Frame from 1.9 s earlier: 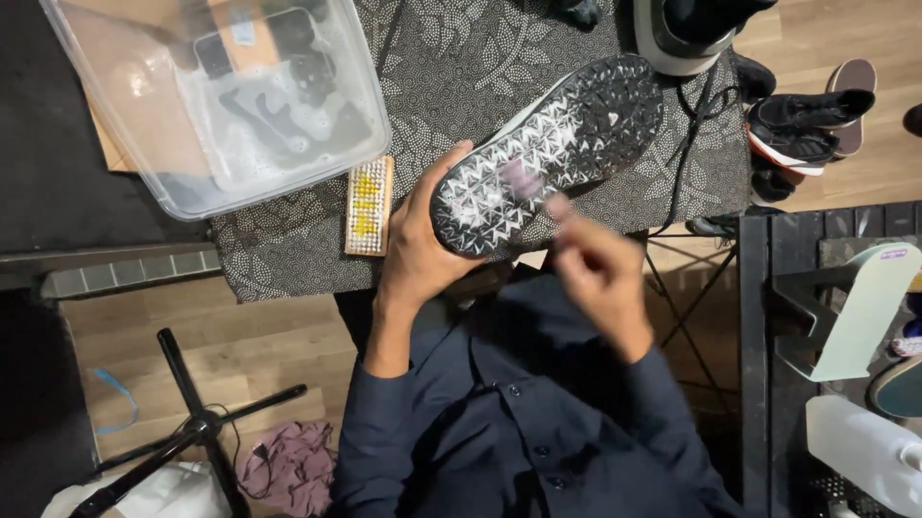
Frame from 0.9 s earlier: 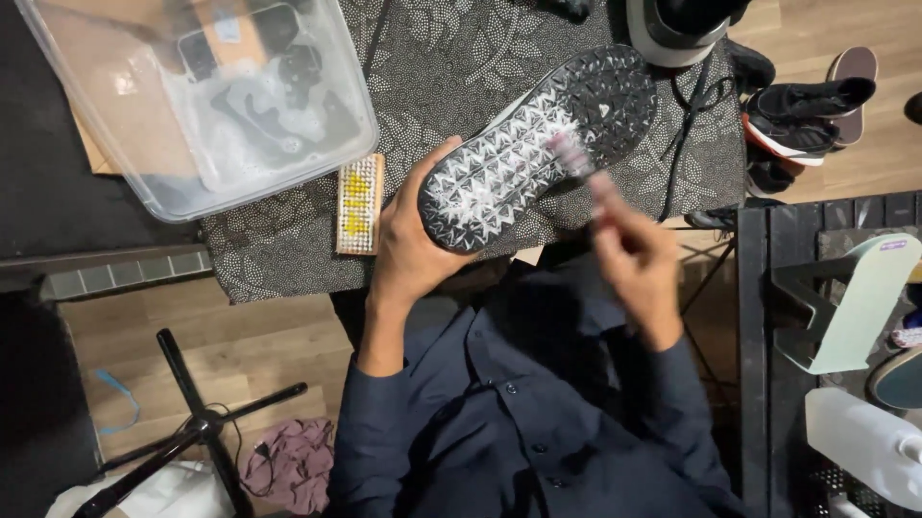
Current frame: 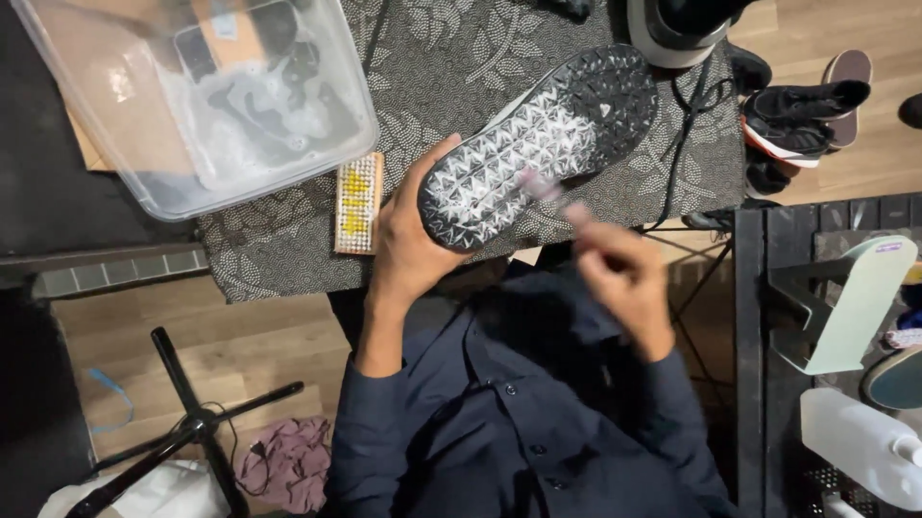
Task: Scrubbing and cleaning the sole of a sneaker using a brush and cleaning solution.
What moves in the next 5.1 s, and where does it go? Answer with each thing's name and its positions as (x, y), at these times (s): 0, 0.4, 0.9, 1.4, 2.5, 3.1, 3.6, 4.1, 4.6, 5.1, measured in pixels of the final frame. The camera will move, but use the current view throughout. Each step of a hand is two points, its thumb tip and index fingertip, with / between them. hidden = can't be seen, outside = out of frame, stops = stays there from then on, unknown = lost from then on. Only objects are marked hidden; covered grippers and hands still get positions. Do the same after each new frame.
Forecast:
sneaker with black patterned sole: (537, 145) (531, 149) (533, 150) (534, 150) (509, 203) (517, 211) (513, 213) (513, 210) (511, 207) (510, 200)
red toothbrush: (573, 214) (486, 263) (476, 255) (592, 193) (605, 188) (535, 225) (545, 219) (543, 222) (567, 219) (592, 218)
left hand: (490, 238)/(444, 140) (490, 236)/(444, 141) (487, 232)/(443, 139) (495, 238)/(444, 136) (480, 291)/(420, 210) (474, 279)/(433, 228) (468, 278)/(434, 231) (471, 281)/(431, 227) (484, 295)/(421, 218) (482, 293)/(415, 206)
right hand: (572, 253)/(568, 229) (505, 290)/(488, 267) (496, 281)/(476, 252) (591, 223)/(585, 199) (603, 225)/(599, 184) (554, 257)/(545, 226) (561, 250)/(555, 215) (567, 260)/(555, 220) (582, 248)/(572, 214) (595, 243)/(592, 208)

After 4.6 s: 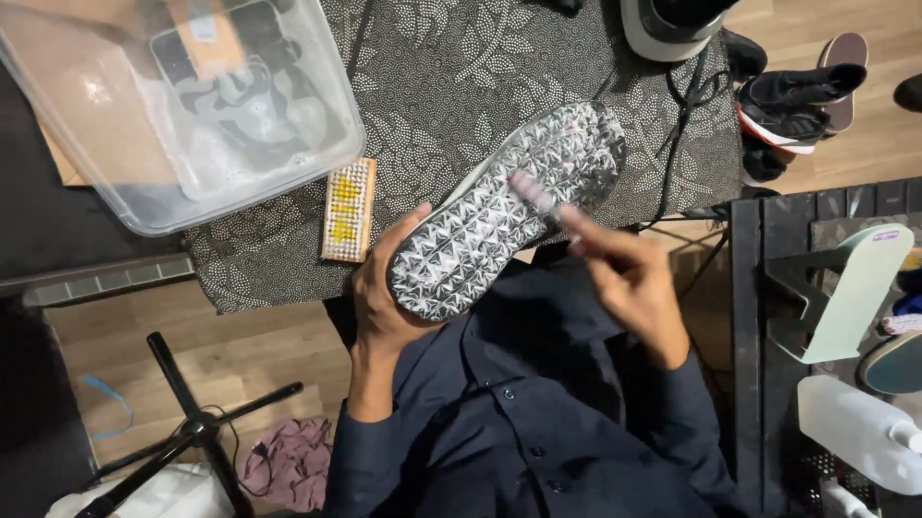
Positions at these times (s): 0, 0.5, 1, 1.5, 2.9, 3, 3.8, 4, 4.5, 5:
sneaker with black patterned sole: (506, 210) (504, 204) (507, 195) (512, 200) (503, 187) stops
red toothbrush: (565, 219) (590, 217) (623, 214) (616, 221) (613, 176) (604, 176) (504, 204) (521, 187) (539, 181) (522, 181)
clear plastic tub: (184, 98) (184, 98) (184, 98) (184, 98) (191, 96) (195, 92) (325, 83) (366, 84) (366, 77) (321, 78)
left hand: (481, 299)/(415, 221) (479, 297)/(408, 210) (473, 281)/(400, 202) (480, 284)/(418, 210) (188, 200)/(261, 201) (212, 191)/(221, 198) (296, 198)/(250, 164) (318, 201)/(267, 148) (315, 199)/(283, 153) (281, 203)/(224, 171)
right hand: (580, 248)/(570, 213) (593, 242)/(590, 206) (620, 241)/(617, 207) (611, 246)/(608, 216) (638, 228)/(622, 224) (624, 243)/(613, 221) (536, 270)/(513, 237) (528, 238)/(512, 198) (568, 218)/(543, 200) (563, 225)/(539, 197)

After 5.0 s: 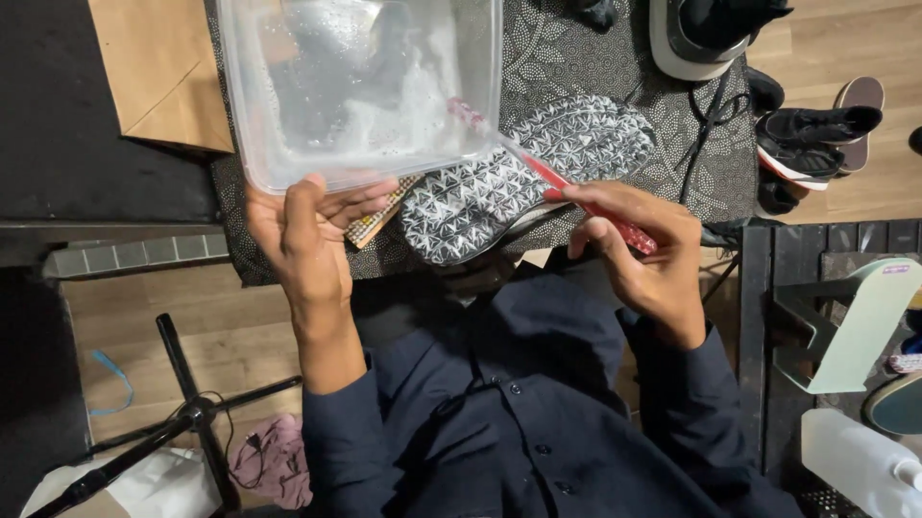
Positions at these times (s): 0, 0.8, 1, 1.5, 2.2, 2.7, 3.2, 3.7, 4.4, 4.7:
sneaker with black patterned sole: (526, 178) (526, 178) (526, 178) (530, 180) (533, 185) (538, 162) stops
red toothbrush: (547, 173) (631, 173) (663, 198) (672, 202) (652, 196) (676, 194) (688, 177) (678, 189) (647, 210) (675, 190)
clear plastic tub: (363, 70) (262, 69) (250, 58) stops
left hand: (317, 181)/(264, 149) (237, 173)/(234, 173) (219, 183)/(150, 164) (500, 252)/(408, 181) (498, 253)/(406, 182) (493, 236)/(407, 138) (492, 239)/(411, 138) (490, 238)/(407, 137) (491, 234)/(407, 136) (496, 235)/(416, 145)
right hand: (583, 216)/(562, 189) (668, 230)/(653, 206) (692, 247)/(681, 216) (690, 244)/(677, 192) (653, 235)/(651, 181) (672, 235)/(676, 183) (685, 203)/(696, 157) (672, 215)/(672, 181) (637, 235)/(634, 224) (661, 218)/(655, 207)

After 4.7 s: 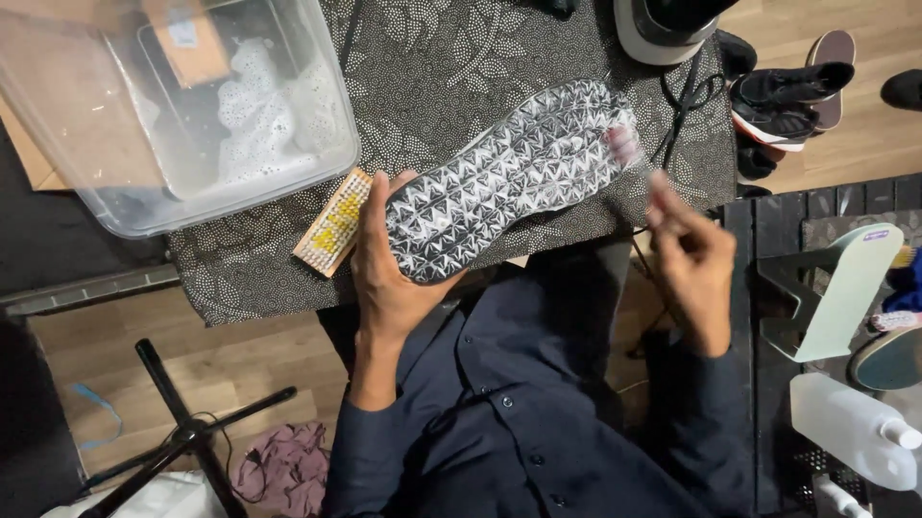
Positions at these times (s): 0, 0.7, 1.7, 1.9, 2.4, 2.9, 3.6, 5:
sneaker with black patterned sole: (510, 178) (519, 190) (517, 191) (517, 191) (520, 194) (522, 200) stops
red toothbrush: (654, 187) (608, 185) (600, 184) (631, 175) (629, 158) (568, 204) (639, 162) (497, 277)
left hand: (470, 252)/(371, 173) (478, 253)/(403, 222) (478, 254)/(400, 218) (478, 254)/(400, 219) (468, 251)/(417, 240) (466, 256)/(423, 247) (469, 260)/(424, 246) (479, 288)/(383, 239)
right hand: (641, 217)/(634, 206) (602, 219)/(596, 215) (602, 218)/(606, 179) (630, 205)/(643, 157) (630, 203)/(634, 160) (576, 234)/(576, 193) (636, 199)/(646, 153) (512, 310)/(492, 273)

